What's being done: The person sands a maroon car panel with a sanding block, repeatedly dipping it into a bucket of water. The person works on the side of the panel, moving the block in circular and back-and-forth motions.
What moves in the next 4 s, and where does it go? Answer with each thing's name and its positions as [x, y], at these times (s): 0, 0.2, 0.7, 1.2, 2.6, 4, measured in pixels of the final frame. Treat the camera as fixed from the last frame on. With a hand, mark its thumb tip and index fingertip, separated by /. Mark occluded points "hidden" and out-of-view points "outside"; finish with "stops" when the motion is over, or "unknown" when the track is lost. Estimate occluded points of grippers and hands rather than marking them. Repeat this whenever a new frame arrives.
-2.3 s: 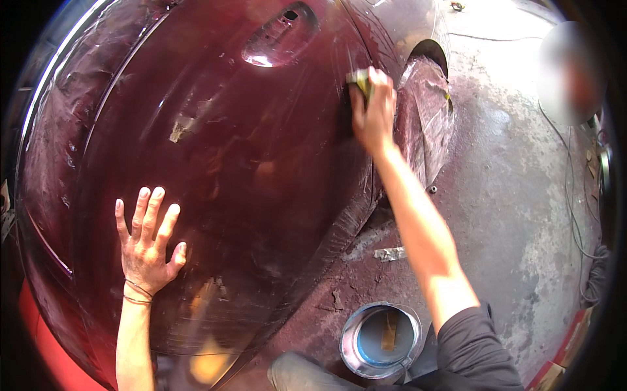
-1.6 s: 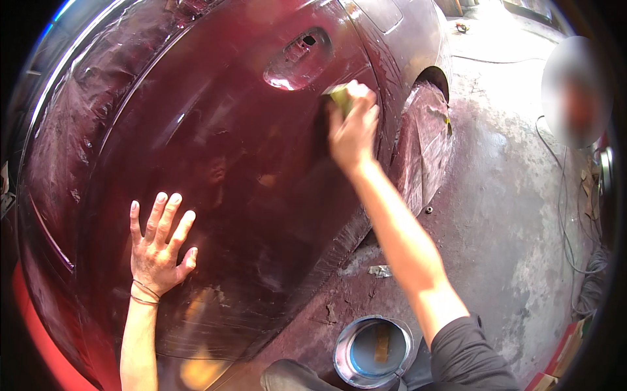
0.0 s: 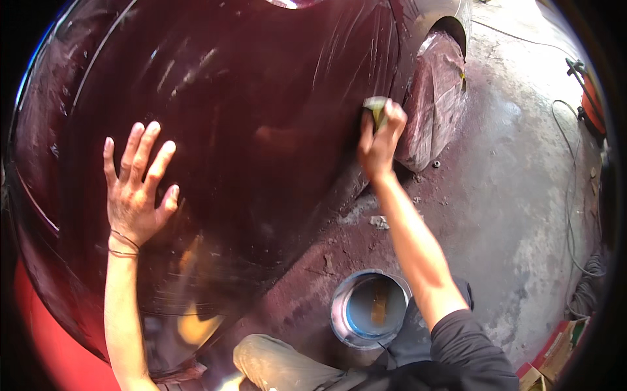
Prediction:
yellow sanding block wrapped in dark sandpaper: [375, 110] [390, 75] [362, 125] [304, 153] [377, 143] [332, 195]
left hand: [167, 183]/[170, 143] [166, 176]/[172, 139] [187, 157]/[187, 124] [185, 155]/[183, 119] [171, 167]/[177, 128] [167, 168]/[173, 131]
right hand: [361, 121]/[386, 108] [379, 73]/[404, 71] [350, 121]/[374, 124] [289, 156]/[317, 146] [367, 143]/[388, 140] [321, 199]/[342, 191]

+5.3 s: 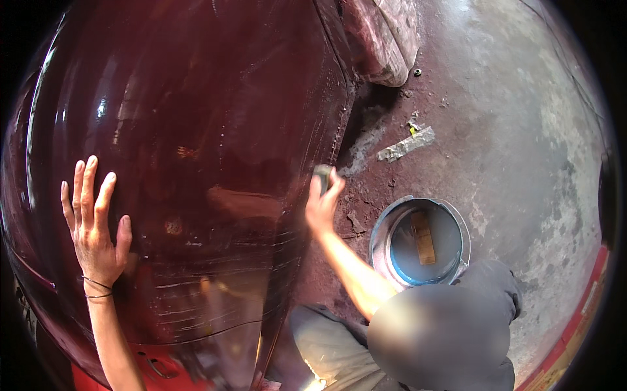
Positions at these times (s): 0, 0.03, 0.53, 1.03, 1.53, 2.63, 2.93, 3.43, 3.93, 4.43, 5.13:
yellow sanding block wrapped in dark sandpaper: [322, 177] [318, 189] [314, 206] [302, 188] [290, 180] [299, 151] [324, 103] [315, 77] [305, 126] [313, 131] [337, 117]
left hand: [114, 216]/[109, 173] [113, 215]/[109, 173] [114, 217]/[109, 176] [119, 222]/[110, 181] [125, 219]/[115, 180] [126, 220]/[117, 179] [124, 213]/[116, 171] [121, 218]/[113, 174] [117, 216]/[112, 175] stops
right hand: [315, 174]/[332, 165] [311, 190]/[328, 181] [307, 205]/[324, 196] [288, 195]/[309, 175] [279, 188]/[298, 168] [287, 151]/[310, 131] [314, 106]/[333, 93] [309, 88]/[321, 65] [299, 138]/[311, 117] [305, 138]/[321, 121] [326, 119]/[343, 109]

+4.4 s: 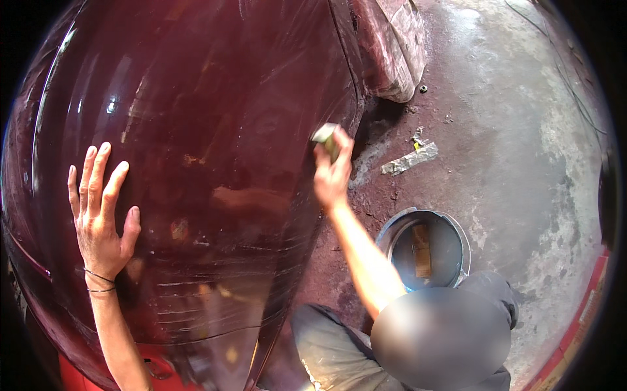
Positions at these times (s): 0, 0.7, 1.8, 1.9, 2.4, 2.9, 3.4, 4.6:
yellow sanding block wrapped in dark sandpaper: [327, 140] [350, 128] [365, 129] [348, 141] [347, 130] [336, 116] [338, 115] [361, 97]
left hand: [121, 206]/[121, 160] [122, 204]/[122, 158] [121, 192]/[125, 149] [118, 200]/[119, 156] [122, 191]/[125, 151] [122, 192]/[125, 152] [126, 196]/[127, 156] [123, 204]/[120, 159]
right hand: [319, 146]/[335, 130] [340, 129]/[357, 120] [360, 122]/[372, 126] [340, 140]/[353, 138] [337, 129]/[355, 124] [322, 118]/[342, 107] [328, 114]/[348, 105] [354, 93]/[368, 93]

